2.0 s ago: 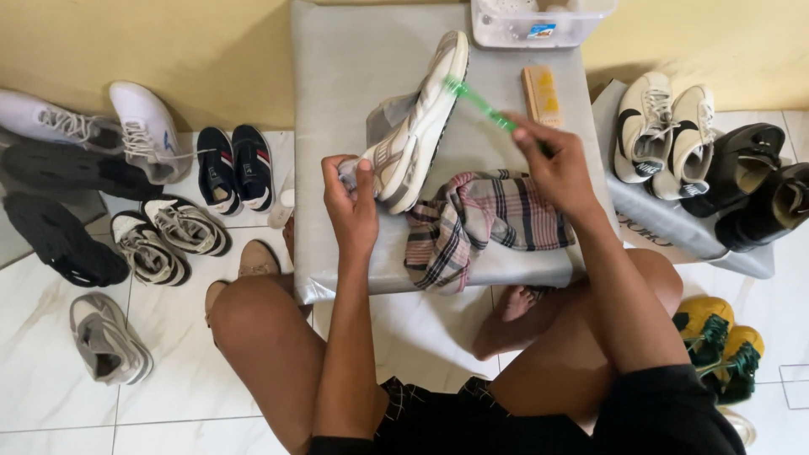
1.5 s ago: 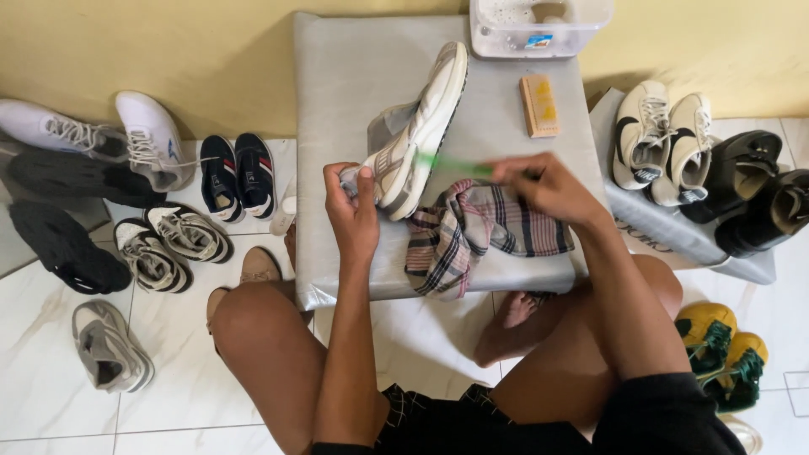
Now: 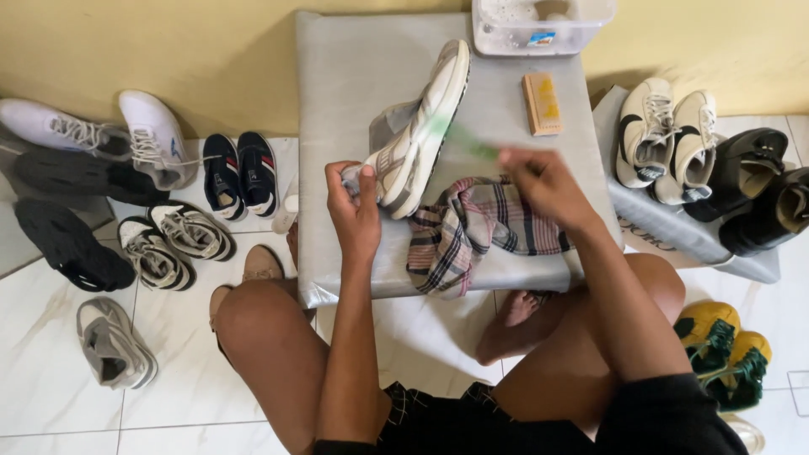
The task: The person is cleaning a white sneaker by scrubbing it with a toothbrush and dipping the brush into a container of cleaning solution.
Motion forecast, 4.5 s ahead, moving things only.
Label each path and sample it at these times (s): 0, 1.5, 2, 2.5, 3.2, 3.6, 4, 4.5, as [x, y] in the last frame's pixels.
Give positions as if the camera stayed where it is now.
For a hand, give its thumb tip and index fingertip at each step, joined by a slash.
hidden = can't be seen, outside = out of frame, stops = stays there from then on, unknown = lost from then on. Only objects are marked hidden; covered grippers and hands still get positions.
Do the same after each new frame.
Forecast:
white and grey sneaker: [417, 134] [418, 134] [418, 134] [418, 132] [415, 133] [409, 136] [401, 137] [399, 153]
green toothbrush: [480, 149] [486, 149] [489, 137] [477, 162] [508, 113] [496, 144] outside [427, 83]
plaid cloth: [483, 229] [483, 229] [483, 229] [483, 229] [483, 229] [480, 227] [458, 132] [440, 165]
right hand: [504, 166]/[490, 182] [511, 165]/[496, 152] [520, 156]/[499, 159] [512, 184]/[494, 183] [524, 137]/[531, 166] [510, 182]/[530, 177] [497, 13]/[519, 37] [442, 107]/[443, 116]

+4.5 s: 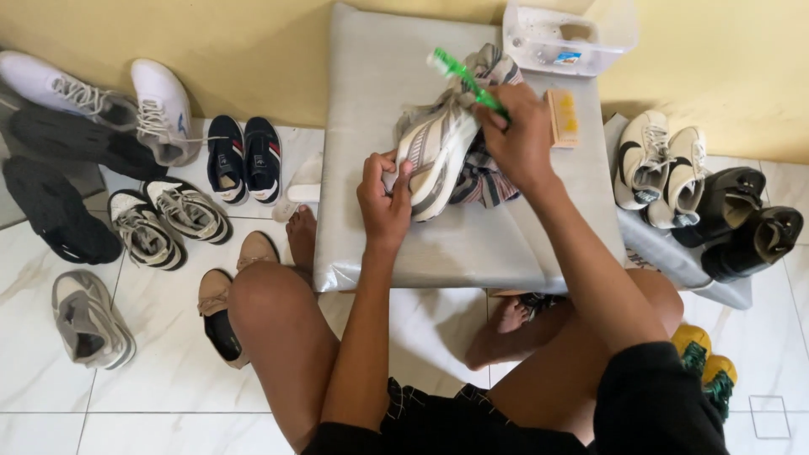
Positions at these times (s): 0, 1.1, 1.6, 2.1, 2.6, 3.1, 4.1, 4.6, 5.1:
white and grey sneaker: [436, 149] [441, 141] [440, 140] [444, 139] [452, 137] [463, 148] [460, 146] stops
green toothbrush: [471, 85] [629, 44] [479, 176] [573, 145] [443, 276] [668, 176] [545, 139] [558, 139] [571, 54]
plaid cloth: [484, 164] [511, 149] [500, 161] [487, 186] [481, 196] [547, 194] [530, 193] [522, 190] [514, 166]
left hand: [411, 165]/[394, 176] [405, 163]/[389, 178] [403, 162]/[391, 178] [406, 161]/[392, 177] [420, 169]/[404, 177] [424, 175]/[409, 179] [413, 176]/[404, 178] [409, 176]/[401, 178] [432, 191]/[405, 168]
right hand: [481, 110]/[482, 119] [564, 83]/[578, 103] [461, 178]/[489, 212] [506, 160]/[528, 198] [430, 256]/[458, 276] [627, 177]/[637, 211] [560, 143]/[583, 169] [548, 181]/[583, 180] [534, 102]/[538, 97]

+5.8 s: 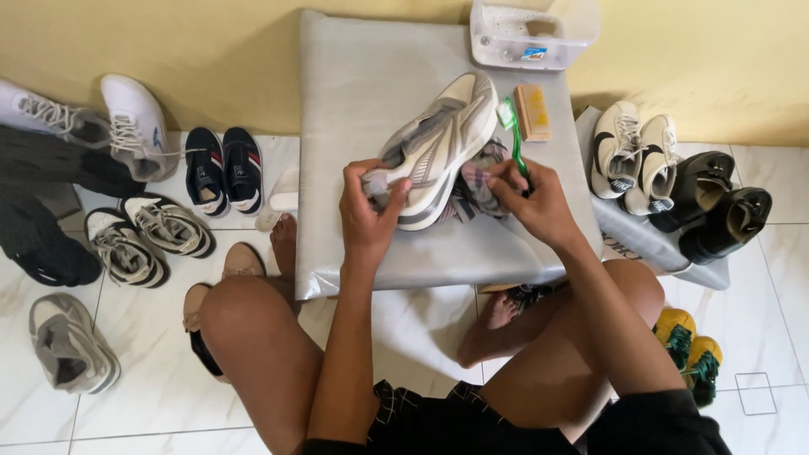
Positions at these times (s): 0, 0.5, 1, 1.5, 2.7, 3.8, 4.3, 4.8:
white and grey sneaker: [434, 152] [433, 150] [431, 147] [430, 147] [432, 148] [415, 138] [452, 148] [422, 154]
green toothbrush: [517, 143] [565, 61] [489, 165] [578, 102] [512, 145] [474, 104] [580, 77] [547, 23]
plaid cloth: [478, 185] [495, 172] [474, 192] [494, 185] [481, 193] [510, 188] stops
left hand: [412, 181]/[380, 173] [410, 179]/[378, 171] [403, 176]/[372, 172] [401, 174]/[371, 172] [408, 179]/[376, 173] [371, 160]/[346, 160] [335, 153]/[320, 151] [357, 173]/[334, 149]
right hand: [486, 183]/[518, 197] [521, 110]/[545, 129] [476, 195]/[507, 211] [527, 153]/[559, 165] [491, 189]/[516, 197] [450, 149]/[479, 161] [504, 135]/[533, 137] [519, 67]/[541, 82]

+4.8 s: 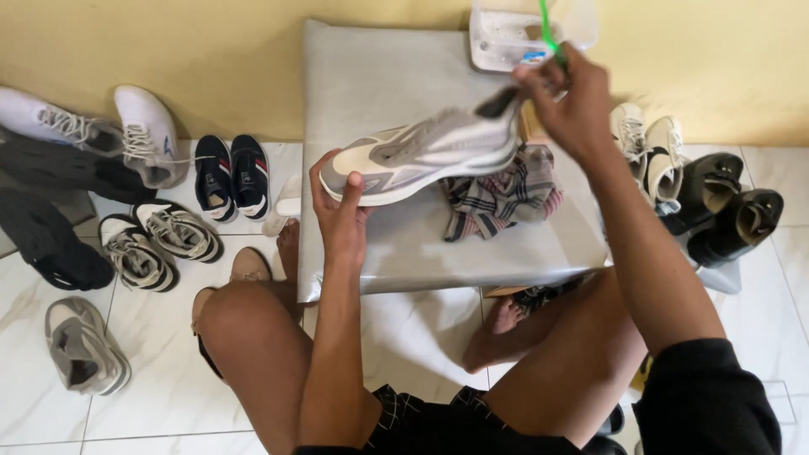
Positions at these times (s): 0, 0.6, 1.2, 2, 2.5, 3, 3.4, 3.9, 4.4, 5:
white and grey sneaker: [423, 158] [411, 149] [416, 142] [415, 130] [414, 136] [412, 135] [410, 138] [413, 137] [416, 136] [420, 135]
green toothbrush: [547, 28] [545, 45] [554, 37] [498, 128] [499, 125] [481, 147] [455, 164] [453, 155] [457, 154] [478, 140]
left hand: [358, 178]/[337, 154] [344, 167]/[339, 164] [352, 160]/[344, 168] [356, 151]/[342, 164] [346, 160]/[356, 170] [344, 167]/[357, 166] [345, 171]/[359, 170] [352, 173]/[361, 163] [349, 173]/[365, 168] [354, 174]/[371, 171]
right hand: [521, 71]/[543, 86] [561, 40]/[565, 36] [571, 45]/[569, 42] [516, 148]/[505, 133] [514, 152]/[509, 133] [488, 162]/[484, 159] [465, 179]/[462, 168] [473, 176]/[463, 160] [477, 171]/[463, 153] [497, 161]/[486, 154]

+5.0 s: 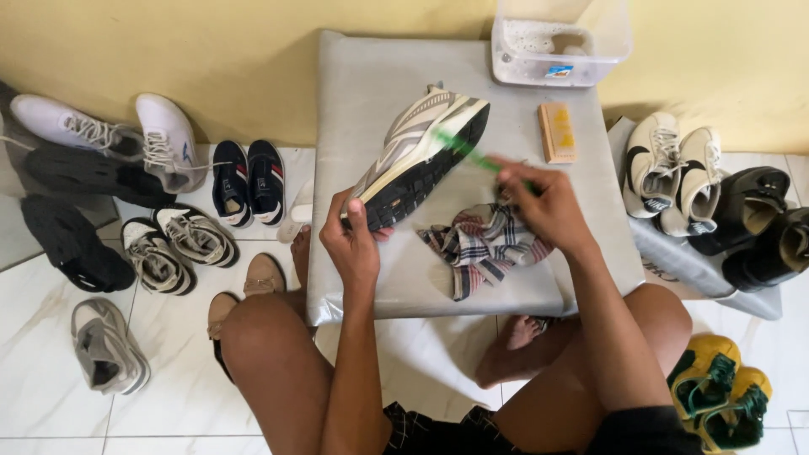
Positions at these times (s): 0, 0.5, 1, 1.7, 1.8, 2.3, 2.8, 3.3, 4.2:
green toothbrush: [480, 159] [470, 176] [474, 166] [487, 161] [497, 146] [508, 136] [493, 153] [480, 181] [504, 142]
right hand: [500, 181]/[488, 174] [493, 193]/[482, 181] [498, 182]/[486, 177] [502, 178]/[496, 171] [512, 167]/[506, 158] [526, 158]/[516, 143] [509, 172]/[500, 162] [508, 199]/[495, 182] [514, 163]/[511, 164]

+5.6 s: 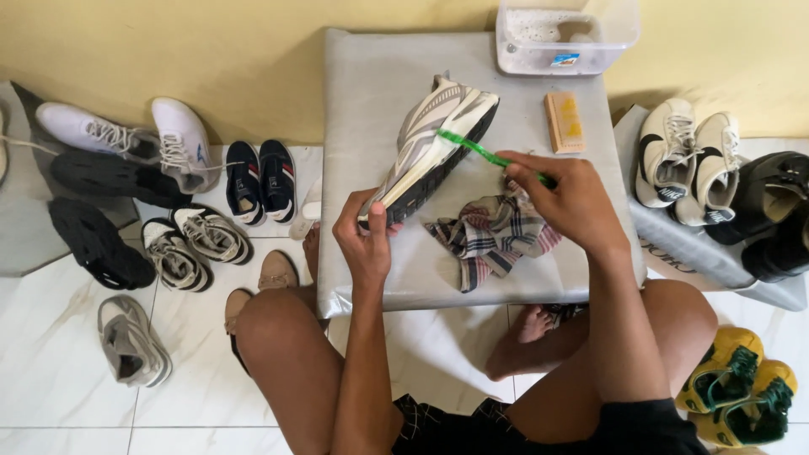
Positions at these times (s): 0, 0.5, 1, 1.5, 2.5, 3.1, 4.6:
green toothbrush: [490, 157] [491, 171] [473, 172] [499, 144] [489, 149] [500, 142] [511, 130]
right hand: [512, 174]/[499, 161] [512, 188]/[502, 173] [497, 192]/[481, 173] [512, 168]/[509, 155] [506, 169]/[498, 153] [511, 166]/[505, 156] [522, 152]/[518, 138]

